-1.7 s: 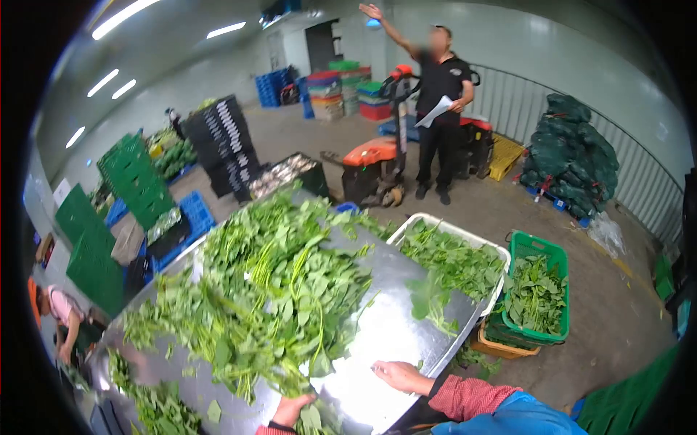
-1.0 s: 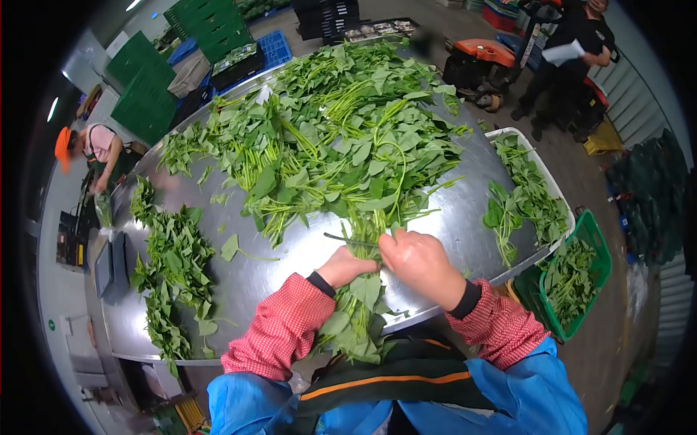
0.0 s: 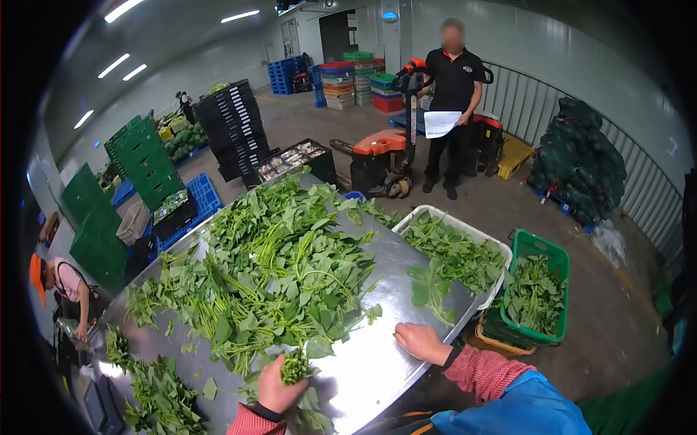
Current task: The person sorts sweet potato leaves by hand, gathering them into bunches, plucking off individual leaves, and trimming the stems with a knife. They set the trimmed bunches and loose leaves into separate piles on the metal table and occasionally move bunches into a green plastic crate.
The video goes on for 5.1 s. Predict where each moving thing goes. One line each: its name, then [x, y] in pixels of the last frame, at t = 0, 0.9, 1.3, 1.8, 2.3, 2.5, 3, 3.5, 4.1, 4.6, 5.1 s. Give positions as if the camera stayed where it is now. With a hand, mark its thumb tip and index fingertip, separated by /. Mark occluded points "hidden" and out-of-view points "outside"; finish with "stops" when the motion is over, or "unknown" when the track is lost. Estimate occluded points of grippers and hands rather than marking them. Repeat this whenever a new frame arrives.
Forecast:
thick bunch of sweet potato leaves: [298, 389] [310, 370] [292, 360] [279, 361] [279, 361] hidden hidden hidden hidden hidden hidden
bunch of long-stemmed sweet potato leaves: hidden hidden hidden hidden hidden [349, 317] [347, 323] [289, 360] [280, 374] [293, 370] [316, 374]
left hand: [307, 381]/[295, 361] [305, 393]/[277, 386] [257, 385]/[244, 377] [238, 409]/[251, 412] [320, 381]/[308, 367] [314, 384]/[310, 376] [328, 382]/[328, 375] [309, 371]/[313, 368] [297, 378]/[304, 374] [307, 376]/[317, 371] [338, 378]/[343, 376]
right hand: [397, 335]/[405, 335] [333, 355]/[344, 335] [337, 340]/[341, 337] [355, 332]/[364, 342] [350, 358]/[359, 350] [360, 341]/[359, 345] [370, 350]/[361, 349] [383, 331]/[380, 337] [357, 348]/[356, 354] [361, 349]/[354, 359] [353, 381]/[360, 381]

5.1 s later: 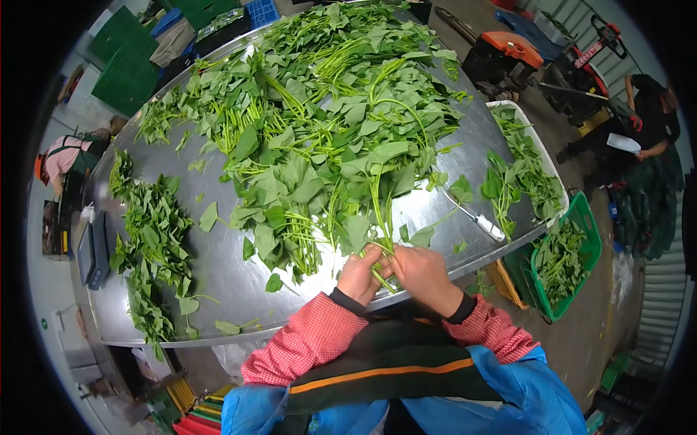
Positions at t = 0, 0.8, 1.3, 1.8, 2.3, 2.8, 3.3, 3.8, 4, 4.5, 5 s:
bunch of long-stemmed sweet potato leaves: [351, 231] [301, 210] [327, 221] [316, 228] [315, 233] [321, 231] [251, 258] [205, 253] [221, 250] [269, 242] [276, 235]
left hand: [377, 246]/[383, 245] [317, 231]/[322, 230] [369, 245]/[360, 237] [348, 246]/[354, 243] [338, 256]/[340, 248] [342, 260]/[348, 253] [267, 265]/[277, 263] [229, 265]/[240, 270] [252, 266]/[261, 269] [309, 267]/[301, 262] [315, 262]/[306, 260]
right hand: [395, 257]/[404, 261] [408, 216]/[411, 217] [377, 263]/[383, 256] [398, 237]/[396, 241] [400, 247]/[407, 249] [366, 279]/[373, 275] [379, 219]/[383, 202] [308, 226]/[316, 220] [321, 233]/[334, 227] [321, 274]/[327, 269] [332, 266]/[335, 270]

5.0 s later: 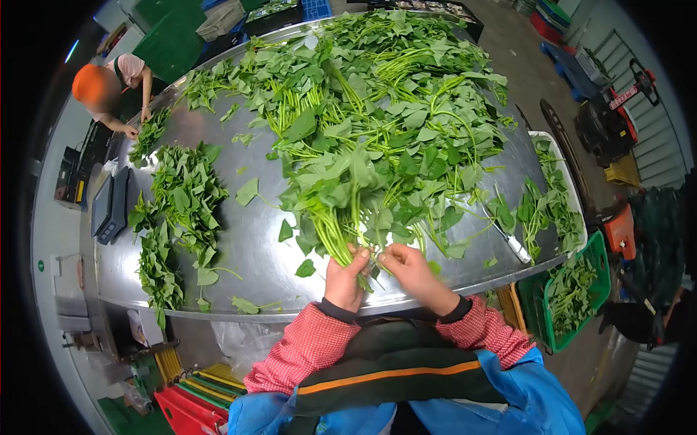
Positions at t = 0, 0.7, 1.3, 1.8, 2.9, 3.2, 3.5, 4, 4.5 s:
bunch of long-stemmed sweet potato leaves: [330, 220] [297, 229] [346, 216] [339, 213] [332, 216] [313, 213] [353, 213] [344, 214] [287, 227]
left hand: [365, 252]/[355, 249] [317, 250]/[325, 249] [382, 250]/[379, 246] [373, 234]/[367, 233] [353, 241]/[352, 235] [332, 229]/[332, 233] [390, 242]/[384, 238] [385, 244]/[376, 241] [307, 243]/[310, 235]
right hand: [381, 259]/[381, 264] [403, 220]/[407, 222] [407, 250]/[410, 247] [424, 246]/[424, 254] [428, 245]/[435, 245] [455, 227]/[459, 227] [417, 249]/[427, 244] [424, 242]/[428, 239] [367, 232]/[383, 231]

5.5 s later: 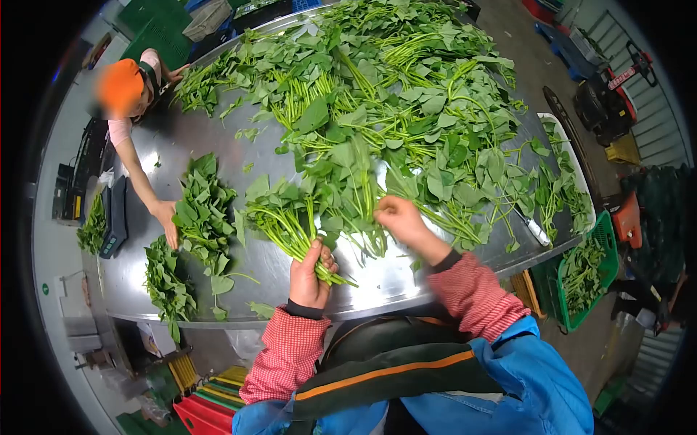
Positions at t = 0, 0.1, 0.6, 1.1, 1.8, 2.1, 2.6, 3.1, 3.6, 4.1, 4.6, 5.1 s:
bunch of long-stemmed sweet potato leaves: [286, 226] [279, 232] [295, 222] [352, 225] [273, 237] [275, 239] [243, 251] [307, 240] [316, 227] [352, 232] [335, 227] [375, 210]
left hand: [317, 240]/[322, 241] [308, 246]/[313, 246] [330, 236]/[332, 235] [390, 245]/[389, 240] [307, 249]/[309, 248] [309, 254]/[310, 254] [272, 258]/[275, 261] [335, 263]/[343, 260] [356, 263]/[354, 255] [387, 264]/[384, 259] [366, 247]/[370, 246] [404, 239]/[404, 237]
right hand: [376, 213]/[378, 213] [388, 233]/[388, 231] [461, 223]/[462, 224] [438, 242]/[438, 228] [446, 217]/[450, 208] [357, 240]/[362, 217] [371, 236]/[380, 230] [361, 254]/[364, 248] [390, 262]/[386, 262] [398, 268]/[406, 262] [457, 228]/[465, 222] [482, 207]/[480, 205]

